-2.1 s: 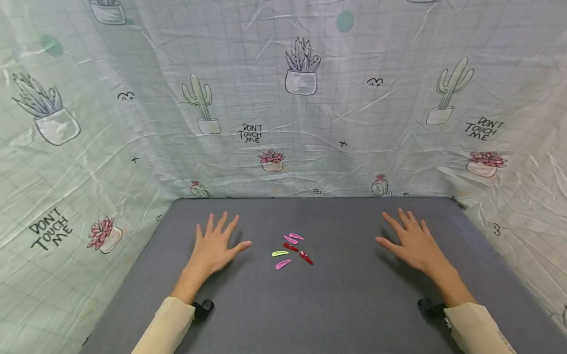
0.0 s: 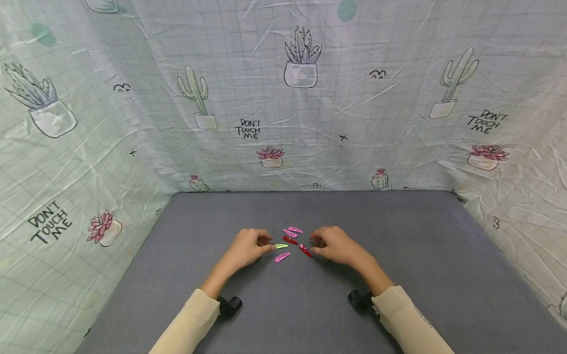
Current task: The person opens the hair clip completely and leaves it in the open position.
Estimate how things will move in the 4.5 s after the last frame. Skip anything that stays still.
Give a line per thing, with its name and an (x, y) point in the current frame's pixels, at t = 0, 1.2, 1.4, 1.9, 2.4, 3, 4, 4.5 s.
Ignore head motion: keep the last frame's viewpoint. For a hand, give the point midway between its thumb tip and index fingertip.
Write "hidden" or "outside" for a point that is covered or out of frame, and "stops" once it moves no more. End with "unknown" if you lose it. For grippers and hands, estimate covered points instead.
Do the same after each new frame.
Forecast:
red snap hair clip: (305, 251) (305, 252) (306, 252) (306, 251) (309, 249) (313, 241) stops
left hand: (272, 246) (300, 250) (301, 252) (301, 253) (302, 252) (308, 241) stops
right hand: (308, 247) (309, 255) (310, 255) (310, 254) (314, 258) (317, 248) (319, 244) (319, 242)

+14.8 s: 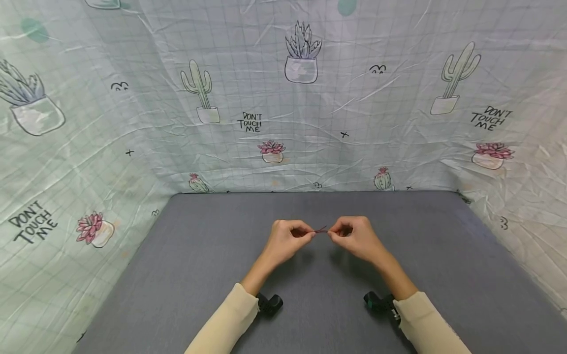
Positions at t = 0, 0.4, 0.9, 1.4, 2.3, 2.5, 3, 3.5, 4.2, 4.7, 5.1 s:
red snap hair clip: (322, 231) (329, 223) (339, 216) (342, 216) (342, 223) stops
left hand: (313, 234) (321, 226) (332, 218) (334, 218) (335, 224) (335, 225) (333, 223) (320, 222) (280, 238) (276, 257) (276, 262)
right hand: (328, 236) (336, 228) (346, 219) (348, 220) (347, 226) (347, 226) (347, 222) (333, 223) (300, 242) (290, 254) (288, 257)

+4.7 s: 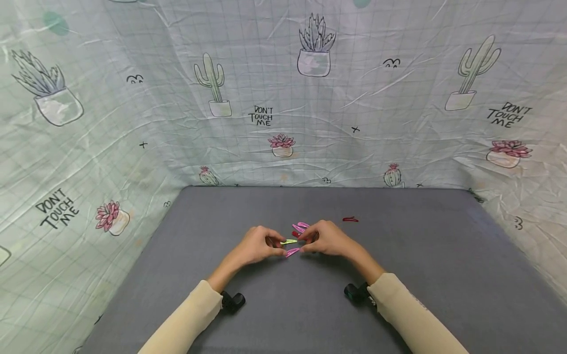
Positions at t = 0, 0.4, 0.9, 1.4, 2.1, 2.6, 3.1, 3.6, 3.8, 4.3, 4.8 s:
pink snap hair clip: (291, 253) (291, 253) (291, 254) (293, 255) (306, 243) (320, 233) (322, 235) (324, 239) stops
left hand: (284, 250) (284, 256) (285, 256) (286, 257) (298, 243) (312, 233) (315, 235) (315, 240) stops
right hand: (298, 248) (297, 251) (297, 253) (300, 255) (312, 244) (325, 236) (329, 238) (329, 242) stops

